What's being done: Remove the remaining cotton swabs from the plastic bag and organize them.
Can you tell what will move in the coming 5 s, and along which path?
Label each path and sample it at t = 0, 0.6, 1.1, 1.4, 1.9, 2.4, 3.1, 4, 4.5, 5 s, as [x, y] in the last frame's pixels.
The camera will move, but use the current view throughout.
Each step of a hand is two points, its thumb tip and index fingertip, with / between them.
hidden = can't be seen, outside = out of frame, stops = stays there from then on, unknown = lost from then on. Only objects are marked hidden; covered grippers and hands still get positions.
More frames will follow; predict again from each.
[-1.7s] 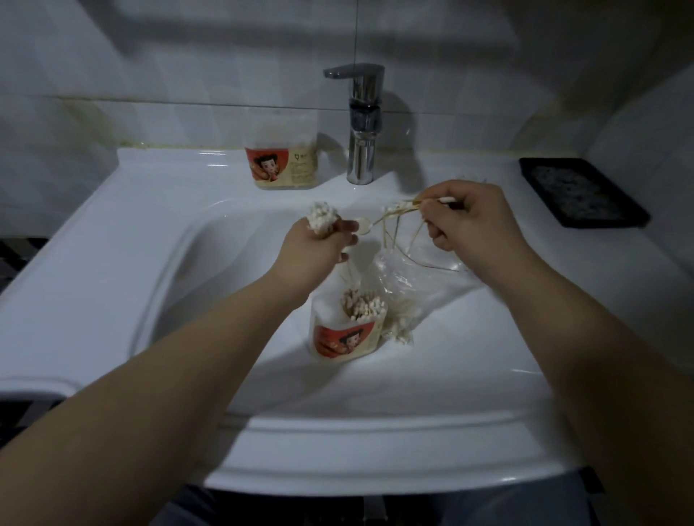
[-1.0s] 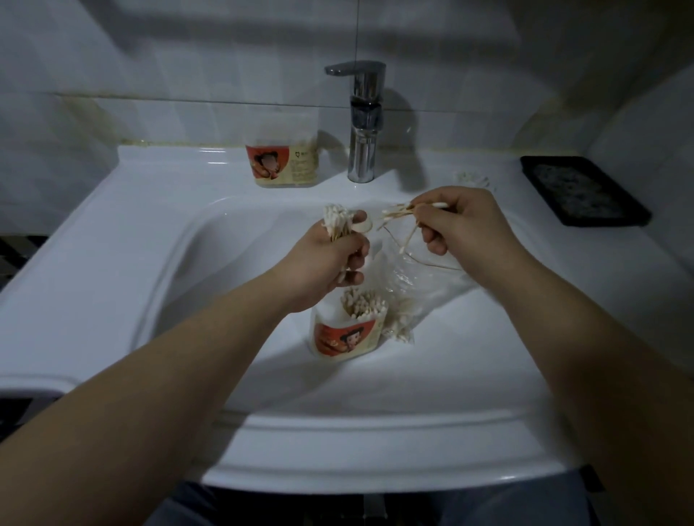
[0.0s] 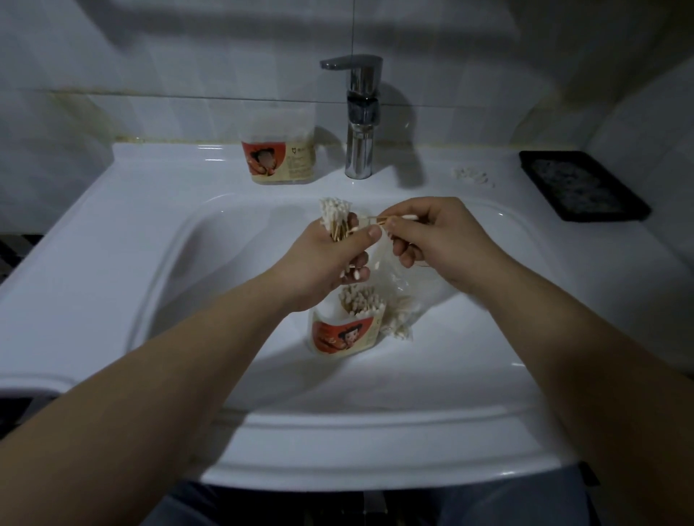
large bundle of cotton swabs: [338, 226] [334, 232] [338, 227] [327, 240] [346, 256] [350, 255] [352, 262] [332, 254] [337, 258] [339, 262]
clear plastic bag: [410, 289] [410, 289] [410, 289] [410, 289] [410, 289] [410, 289] [410, 289] [412, 293] [411, 309] [415, 305]
small bunch of cotton swabs: [384, 220] [377, 221] [377, 222] [358, 250] hidden hidden hidden hidden hidden hidden
left hand: [378, 232]/[382, 238] [368, 235]/[378, 235] [366, 215]/[371, 231] [343, 213]/[352, 230] [377, 249]/[380, 254] [374, 260]/[387, 256] [378, 256]/[392, 257] [357, 229]/[354, 241] [362, 239]/[358, 252] [364, 246]/[363, 256]
right hand: [387, 221]/[378, 221] [383, 222]/[377, 214] [378, 214]/[367, 219] [346, 253]/[338, 233] [359, 280]/[348, 212] [347, 298]/[341, 210] [339, 292]/[331, 219] [427, 283]/[415, 292] [389, 321]/[399, 319] [400, 322]/[409, 318]

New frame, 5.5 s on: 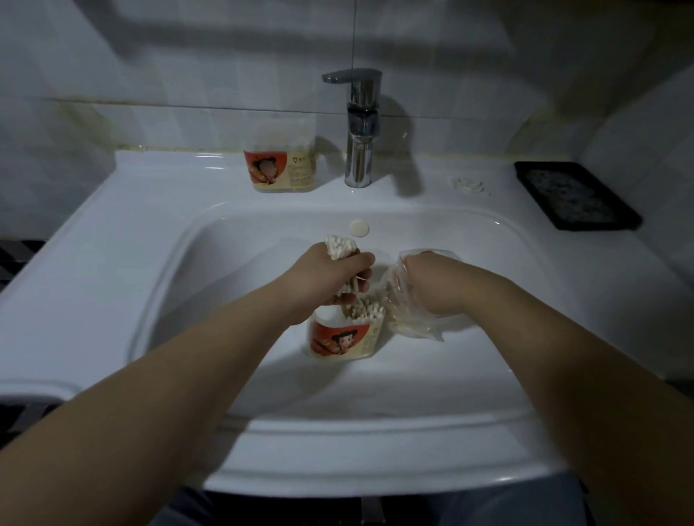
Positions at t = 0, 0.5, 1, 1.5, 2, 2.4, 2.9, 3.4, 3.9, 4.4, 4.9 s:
large bundle of cotton swabs: [344, 256] [364, 254] [365, 263] [359, 260] [365, 262] [362, 259] [350, 237] [350, 245] [329, 228] [351, 245] [336, 235]
clear plastic bag: [414, 298] [418, 301] [411, 300] [412, 284] [411, 297] [409, 289] [406, 299] [403, 296] [413, 288] [425, 302] [425, 302]
small bunch of cotton swabs: hidden hidden [414, 283] [423, 243] [417, 264] [421, 253] [407, 281] [409, 259] [421, 234] stops
left hand: [373, 256]/[370, 265] [391, 272]/[376, 273] [370, 278]/[360, 272] [365, 271]/[355, 266] [385, 279]/[372, 275] [375, 272]/[362, 270] [383, 241]/[365, 258] [370, 256]/[355, 258] [360, 216]/[366, 233] [376, 265]/[376, 260] [372, 227]/[372, 243]
right hand: [413, 285]/[412, 288] [408, 285]/[412, 298] [415, 287]/[409, 298] [411, 247]/[400, 248] [405, 281]/[392, 272] [401, 266]/[396, 259] [397, 289]/[388, 293] [394, 263]/[385, 262] [406, 236]/[405, 229] [407, 232]/[405, 221] [404, 237]/[401, 227]

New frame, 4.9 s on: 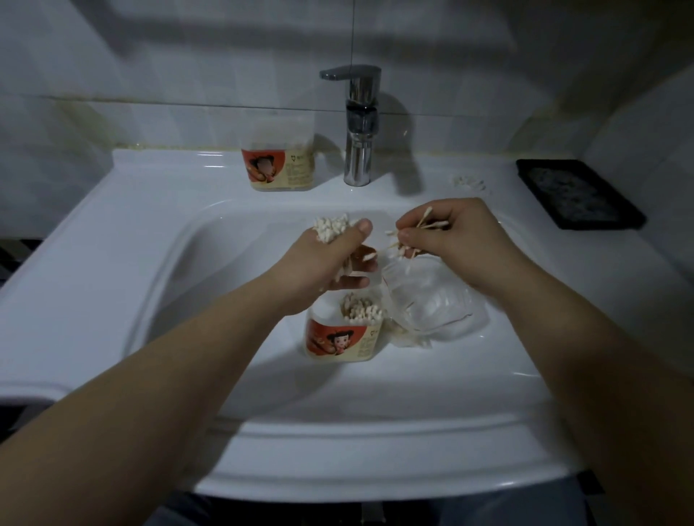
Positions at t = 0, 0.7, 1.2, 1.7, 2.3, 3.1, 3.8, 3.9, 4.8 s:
large bundle of cotton swabs: [334, 234] [340, 233] [347, 246] [329, 231] [344, 232] [341, 235] [355, 253] [347, 247] [342, 248]
small bunch of cotton swabs: [416, 232] [417, 220] [394, 226] [402, 233] [387, 251] [398, 254] [402, 244] [401, 246] [396, 237]
left hand: [371, 226]/[370, 242] [371, 227]/[370, 239] [391, 265]/[389, 249] [365, 227]/[353, 239] [368, 235]/[365, 253] [369, 255]/[365, 252] [381, 260]/[371, 273] [375, 249]/[369, 264] [373, 263]/[375, 261]
right hand: [403, 236]/[400, 227] [404, 218]/[404, 203] [381, 225]/[380, 211] [390, 235]/[388, 220] [374, 263]/[362, 247] [387, 248]/[390, 242] [383, 247]/[382, 234] [393, 231]/[385, 220] [391, 240]/[388, 219]

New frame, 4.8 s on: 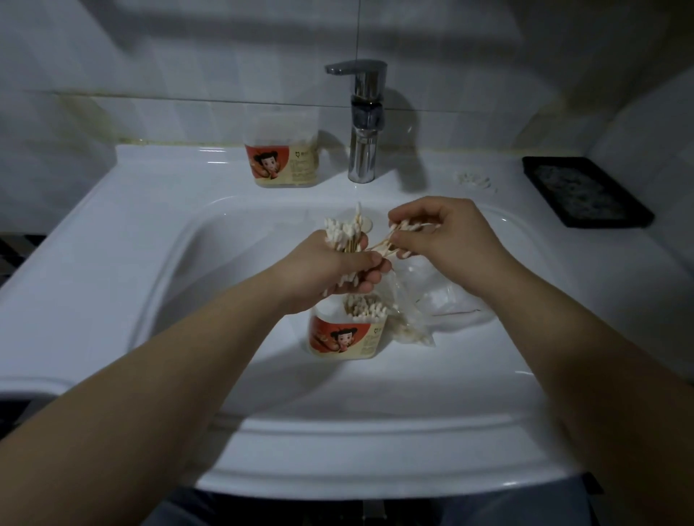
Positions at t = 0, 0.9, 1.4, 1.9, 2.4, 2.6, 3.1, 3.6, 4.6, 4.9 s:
large bundle of cotton swabs: [346, 245] [345, 246] [351, 242] [350, 245] [353, 259] [354, 260] [357, 260] [356, 262] [336, 250] [337, 252]
clear plastic bag: [429, 302] [429, 302] [429, 302] [429, 302] [429, 302] [429, 302] [429, 302] [429, 302] [421, 309] [415, 308]
small bunch of cotton swabs: [401, 234] [406, 230] [401, 252] hidden hidden hidden hidden hidden hidden hidden
left hand: [377, 260]/[380, 258] [367, 238]/[376, 244] [378, 247]/[376, 250] [380, 247]/[379, 247] [384, 248]/[390, 247] [384, 250]/[393, 250] [382, 248]/[393, 248] [377, 253]/[392, 254] [357, 244]/[362, 243] [358, 247]/[363, 245]
right hand: [396, 237]/[393, 216] [417, 221]/[417, 208] [401, 231]/[389, 209] [392, 254]/[373, 186] [358, 305]/[357, 202] [355, 293]/[355, 207] [353, 303]/[347, 208] [343, 299]/[338, 213] [406, 296]/[425, 306] [402, 298]/[394, 305]

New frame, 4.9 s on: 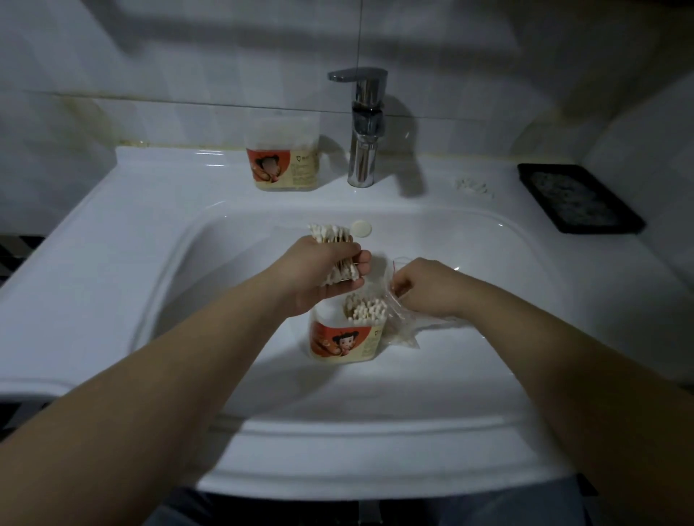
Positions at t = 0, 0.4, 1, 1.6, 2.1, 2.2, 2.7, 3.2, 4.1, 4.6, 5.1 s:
large bundle of cotton swabs: [337, 255] [339, 259] [342, 263] [344, 267] [345, 267] [346, 267] [344, 266] [346, 256] [328, 246] [342, 242] [347, 238]
clear plastic bag: [414, 310] [413, 323] [404, 319] [417, 306] [411, 290] [412, 289] [411, 271] [404, 259] [404, 257] [422, 269] [437, 310]
small bunch of cotton swabs: hidden hidden hidden hidden [397, 289] [400, 287] [411, 256] [414, 248] [430, 244] [444, 224] [420, 230]
left hand: [358, 250]/[362, 248] [360, 256]/[365, 255] [363, 260]/[368, 261] [365, 267]/[369, 268] [365, 270]/[370, 269] [366, 271]/[370, 269] [365, 267]/[367, 263] [368, 259]/[368, 255] [355, 258]/[351, 254] [365, 254]/[365, 255] [376, 238]/[376, 239]
right hand: [401, 300]/[392, 307] [393, 336]/[389, 326] [382, 327]/[393, 332] [404, 313]/[405, 314] [410, 296]/[400, 303] [413, 292]/[383, 293] [415, 257]/[388, 258] [418, 257]/[393, 250] [419, 241]/[415, 213] [438, 225]/[431, 202] [410, 235]/[404, 207]

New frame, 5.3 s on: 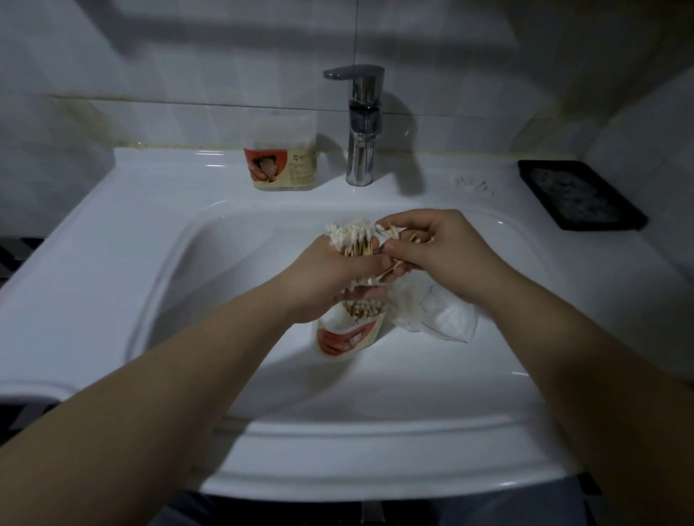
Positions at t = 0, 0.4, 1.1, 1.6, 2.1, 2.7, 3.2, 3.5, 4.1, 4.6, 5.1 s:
large bundle of cotton swabs: [355, 247] [354, 257] [345, 255] [351, 255] [346, 256] [335, 241] [328, 239] [334, 246] [362, 268] [348, 259] [347, 267]
small bunch of cotton swabs: [399, 241] [397, 245] [400, 246] [400, 238] [391, 256] [384, 249] [366, 256] [389, 262] hidden hidden hidden
left hand: [388, 263]/[395, 246] [382, 273]/[377, 262] [369, 258]/[365, 261] [380, 265]/[376, 261] [383, 248]/[375, 256] [369, 232]/[366, 230] [353, 228]/[355, 231] [361, 245]/[362, 239] [394, 275]/[399, 265] [374, 259]/[384, 251] [376, 266]/[386, 263]
right hand: [388, 248]/[379, 226] [395, 249]/[389, 230] [400, 249]/[395, 232] [386, 242]/[382, 225] [378, 260]/[367, 208] [372, 246]/[381, 275] [356, 272]/[351, 255] [387, 249]/[385, 234] [389, 238]/[377, 222] [351, 296]/[354, 216] [351, 299]/[347, 219]

